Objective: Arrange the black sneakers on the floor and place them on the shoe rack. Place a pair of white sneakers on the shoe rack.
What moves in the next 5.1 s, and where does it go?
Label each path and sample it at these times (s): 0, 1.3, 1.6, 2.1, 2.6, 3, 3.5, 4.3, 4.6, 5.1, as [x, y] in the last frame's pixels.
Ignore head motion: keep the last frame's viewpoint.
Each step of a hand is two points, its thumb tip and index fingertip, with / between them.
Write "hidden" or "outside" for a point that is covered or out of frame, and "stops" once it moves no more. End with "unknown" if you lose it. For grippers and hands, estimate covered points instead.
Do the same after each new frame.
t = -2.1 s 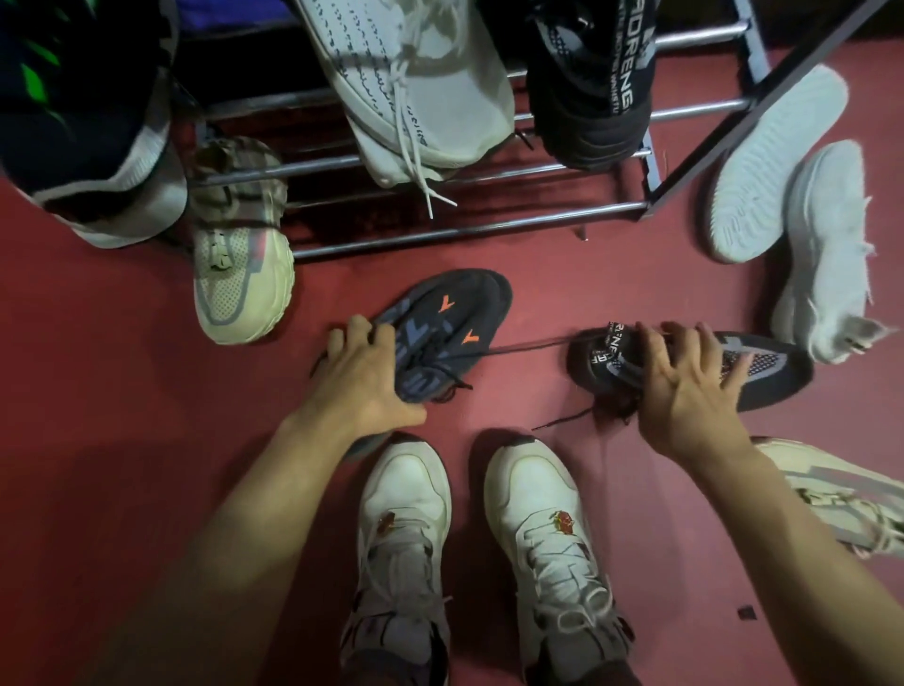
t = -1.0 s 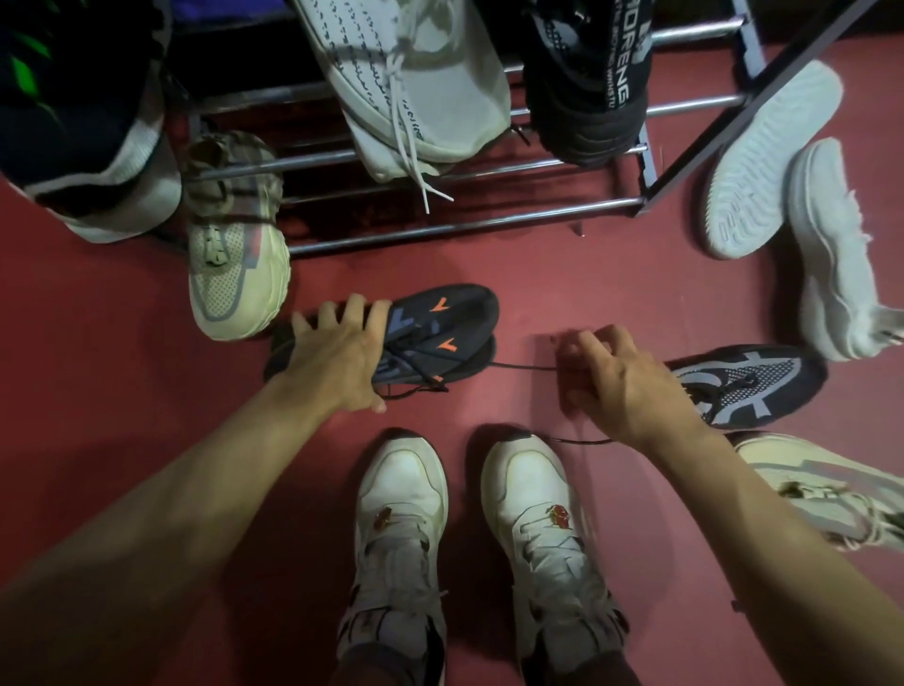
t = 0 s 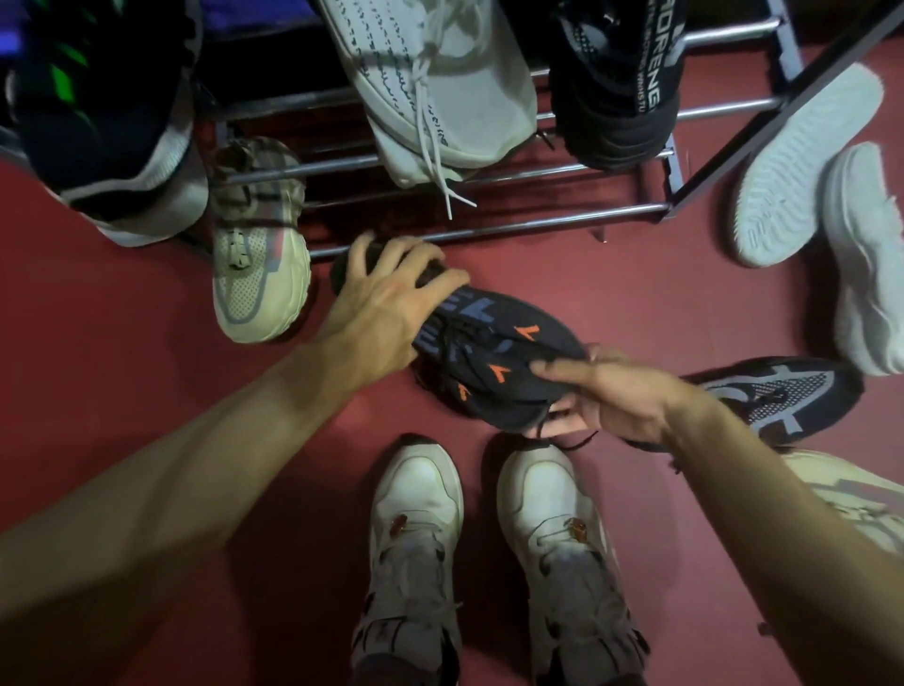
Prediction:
black sneaker pair with orange Y marks: [473, 347] [445, 225] stops
white sneaker: [802, 164] [802, 164] [817, 151] [767, 261] [884, 254] [880, 262] [868, 232] [685, 148] [658, 162] [658, 162]
white sneaker: [867, 262] [867, 262] [867, 262] [867, 262] [867, 262] [867, 262] [831, 281] [715, 165] [653, 232] [653, 232]
beige sneaker with gray and pink stripe: [855, 498] [855, 498] [855, 498] [855, 498] [855, 498] [855, 498] [855, 498] [855, 498] [855, 498] [892, 508]
left hand: [414, 342]/[459, 273] [504, 390]/[523, 310] [549, 378]/[573, 307] [573, 392]/[603, 322] [568, 396]/[600, 329] [566, 399]/[595, 331] [584, 401]/[615, 334] [555, 398]/[568, 328] [622, 423]/[628, 352] [605, 378]/[625, 389]
right hand: [533, 359]/[513, 365] [729, 272]/[749, 263] [695, 254]/[740, 190] [755, 336]/[800, 299] [894, 328]/outside [854, 315]/[873, 360] [858, 316]/outside [684, 175]/[666, 200] [700, 241]/[688, 293] [816, 561]/[852, 466]

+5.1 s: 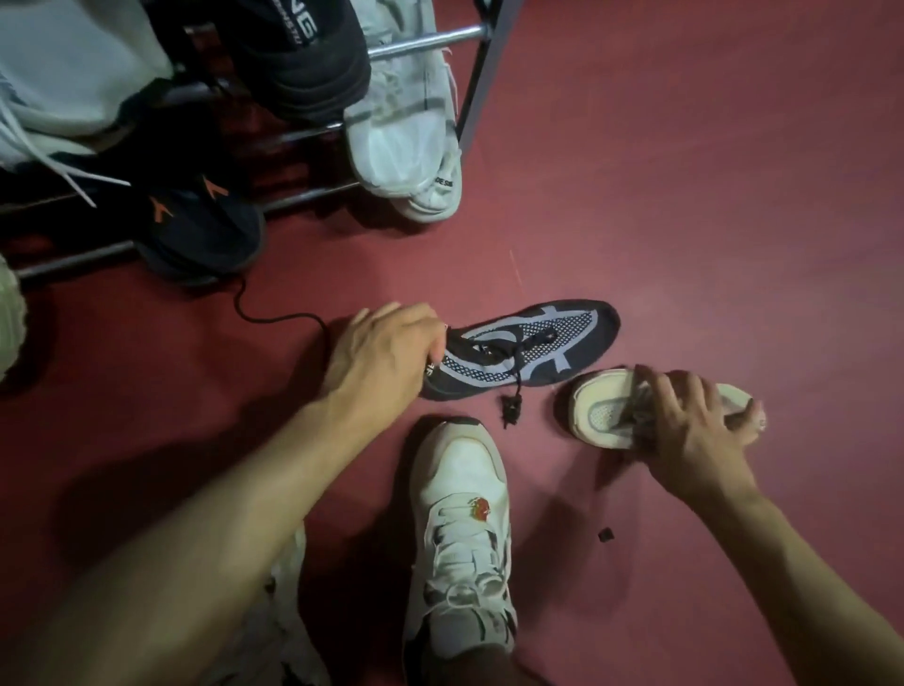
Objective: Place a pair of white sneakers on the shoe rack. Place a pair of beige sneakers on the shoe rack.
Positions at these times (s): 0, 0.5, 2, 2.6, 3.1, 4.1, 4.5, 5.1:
black and gray mesh sneaker: [511, 349] [504, 311] hidden hidden hidden outside outside hidden
beige sneaker with gray and pink stripe: [657, 410] [542, 371] hidden [243, 480] [336, 388] outside outside outside
left hand: [414, 348]/[433, 355] [458, 393]/[449, 299] unknown
right hand: [631, 465]/[645, 375] [531, 422]/[582, 338] unknown

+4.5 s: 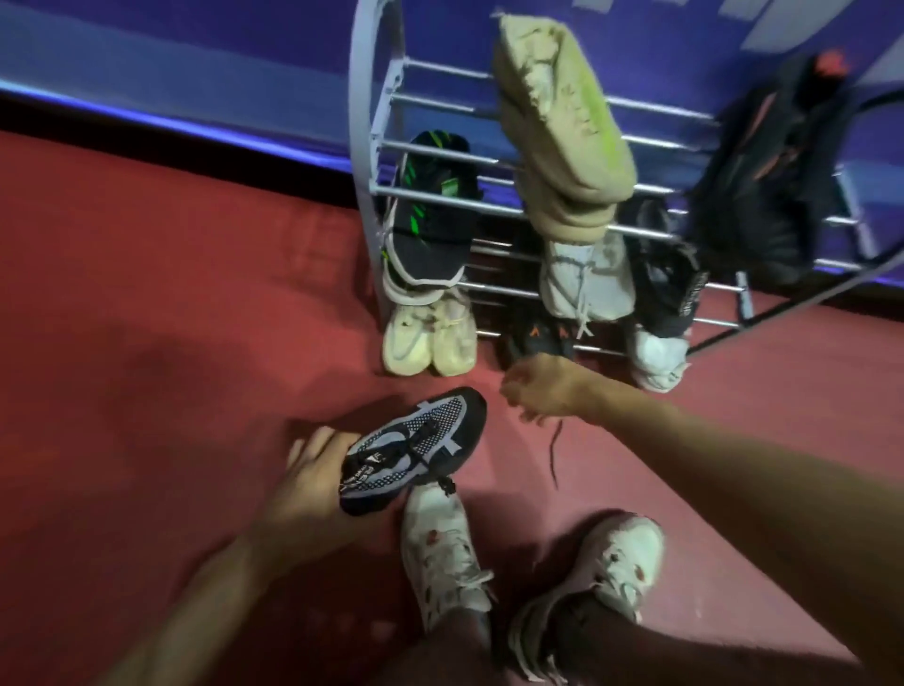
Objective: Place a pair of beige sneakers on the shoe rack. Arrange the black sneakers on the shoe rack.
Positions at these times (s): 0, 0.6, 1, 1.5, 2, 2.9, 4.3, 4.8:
black and gray mesh sneaker: [411, 450] [654, 393] [703, 299] [739, 290] [868, 257] stops
black sneaker with red heel tab: [774, 167] [774, 167] [774, 167] [774, 167] [774, 167] [784, 165] [805, 188] [763, 215]
left hand: [391, 509]/[374, 455] [615, 465]/[581, 368] [705, 331]/[638, 278] [706, 362]/[660, 285] [756, 273]/[772, 275] [847, 191]/[860, 190] [851, 265]/[852, 215] [813, 244]/[784, 173]
right hand: [507, 388]/[508, 403] [764, 477]/[751, 457] [833, 432]/[801, 421] [823, 438]/[798, 432] [837, 287]/[846, 258] [761, 240]/[741, 248] [792, 283]/[812, 227] [841, 298]/[827, 229]

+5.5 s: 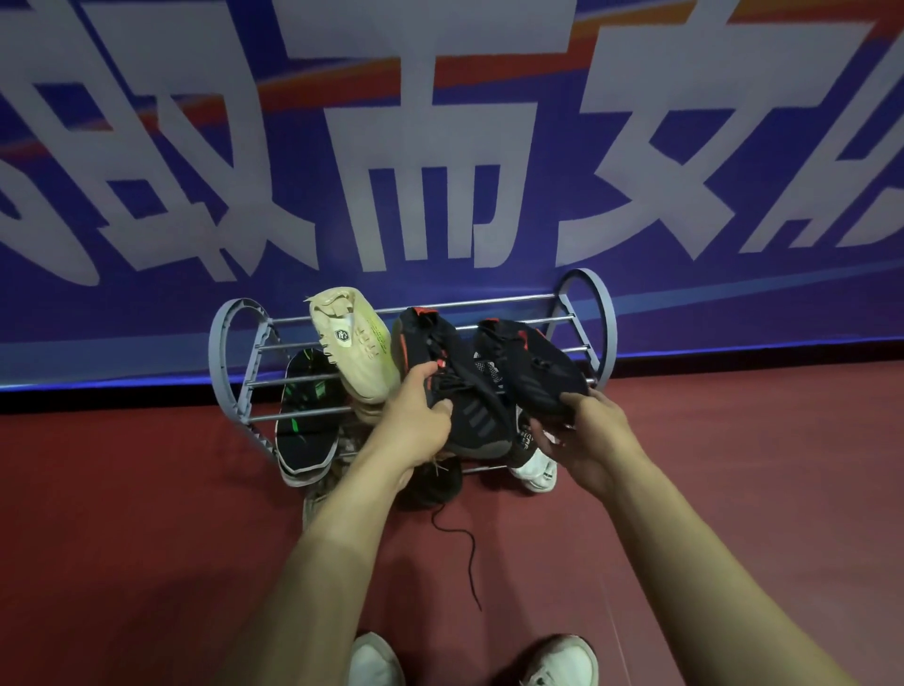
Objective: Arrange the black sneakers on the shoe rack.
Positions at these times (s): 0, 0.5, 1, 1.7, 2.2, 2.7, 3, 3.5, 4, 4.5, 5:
black sneaker with red heel tab: [455, 386] [470, 406] [549, 453] [529, 535] [498, 520] [498, 441] [498, 422] [505, 371] [544, 334] [554, 334] [541, 332]
black sneaker with red heel tab: [533, 369] [525, 374] [543, 373] [521, 465] [515, 442] [462, 359] [466, 349] [450, 322] [473, 341] [485, 343] [478, 348]
left hand: [447, 402]/[438, 364] [508, 429]/[462, 382] [448, 393]/[442, 345] [511, 519]/[491, 436] [521, 490]/[494, 432] [504, 396]/[454, 380] [478, 357]/[448, 360] [453, 355]/[417, 296] [477, 330]/[437, 292] [497, 347]/[459, 297] [488, 363]/[465, 324]
right hand: [556, 403]/[550, 387] [513, 413]/[526, 395] [585, 401]/[577, 389] [553, 450]/[550, 457] [550, 403]/[559, 376] [512, 421]/[500, 414] [509, 399]/[514, 411] [518, 352]/[513, 354] [543, 332]/[558, 314] [569, 339]/[568, 290] [549, 358]/[558, 314]

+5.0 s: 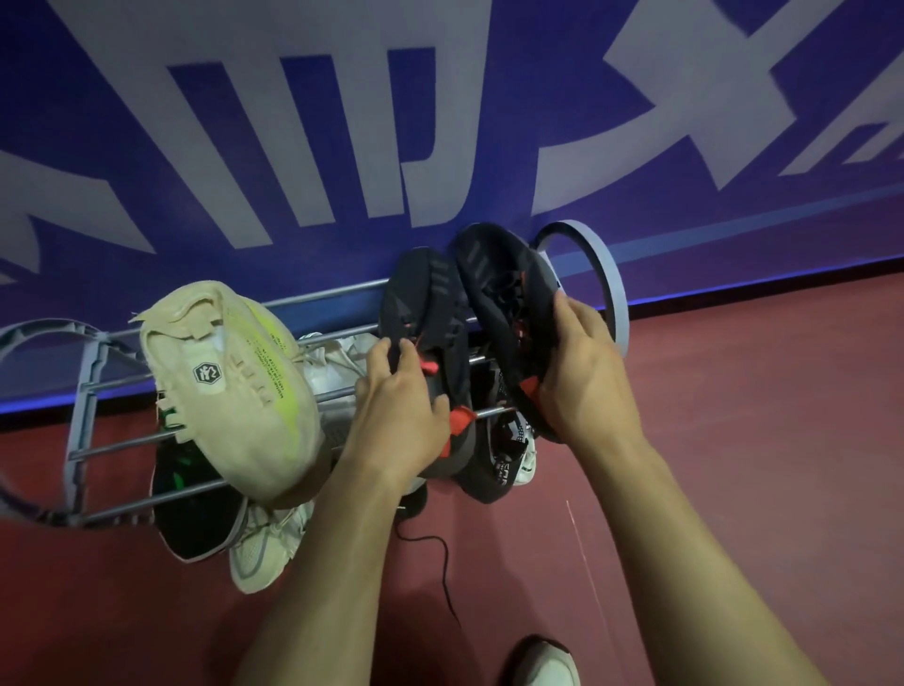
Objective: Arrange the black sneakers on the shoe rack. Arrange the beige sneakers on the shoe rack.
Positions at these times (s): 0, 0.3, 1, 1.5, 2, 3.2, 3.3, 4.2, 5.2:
black sneaker with red heel tab: [517, 325] [527, 316] [540, 339] stops
beige sneaker with lime accent: [230, 389] [230, 389] [219, 388] [93, 449] [130, 466] [221, 470] [232, 468] [261, 387] [126, 394]
beige sneaker with lime accent: hidden hidden hidden [227, 434] [245, 402] [306, 390] [313, 389] [327, 382] [237, 394]
left hand: [444, 393]/[405, 328] [441, 383]/[425, 335] [300, 465]/[226, 392] [145, 545]/[54, 464] [198, 583]/[77, 480] [125, 453]/[149, 415] [131, 449]/[154, 412] [234, 505]/[193, 479] [194, 545]/[141, 497]
right hand: [532, 373]/[543, 302] [517, 363]/[500, 328] [389, 434]/[370, 413] [287, 517]/[289, 453] [266, 512]/[259, 471] [244, 534]/[330, 472] [278, 490]/[333, 481] [274, 487]/[312, 489] [254, 517]/[251, 470]

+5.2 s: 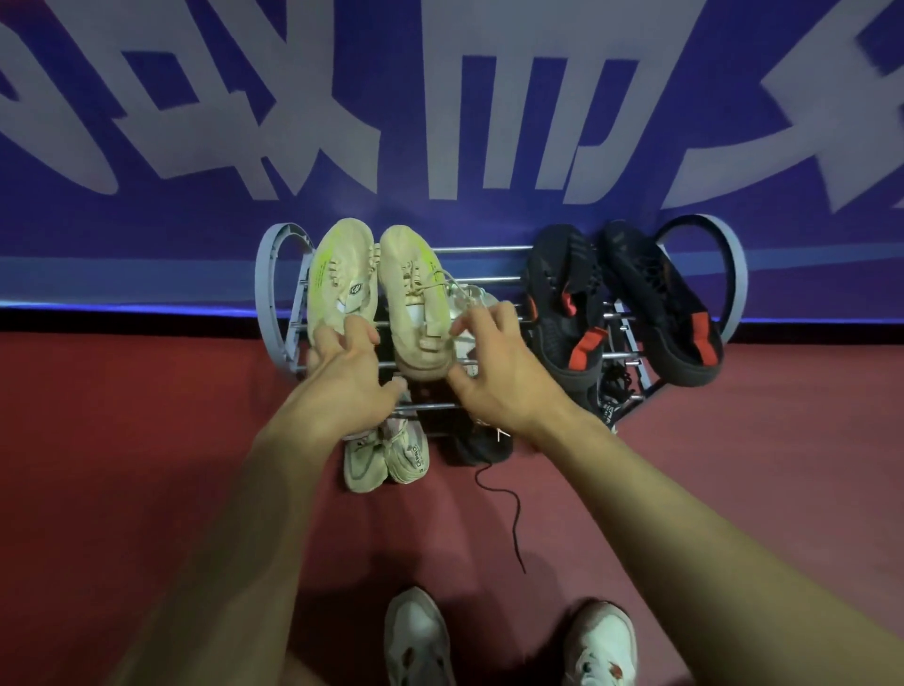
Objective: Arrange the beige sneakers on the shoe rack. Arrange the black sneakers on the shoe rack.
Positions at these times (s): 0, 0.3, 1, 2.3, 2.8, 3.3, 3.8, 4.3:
black and gray mesh sneaker: [619, 382] [619, 382] [619, 382] [639, 401] [634, 372] [633, 375] stops
black and gray mesh sneaker: [584, 405] [584, 405] [602, 396] [578, 370] [576, 385] [588, 380] [580, 394] [580, 394]
left hand: [402, 380]/[373, 340] [490, 434]/[472, 409] [593, 495]/[577, 477] [568, 419]/[563, 382] [559, 429]/[577, 398] [570, 450]/[594, 393] [465, 467]/[475, 407] [470, 479]/[495, 418]
right hand: [451, 366]/[451, 335] [570, 457]/[589, 423] [580, 454]/[590, 395] [639, 463]/[635, 442] [625, 416]/[627, 395] [595, 445]/[599, 398] [524, 442]/[523, 376] [500, 410]/[491, 394]

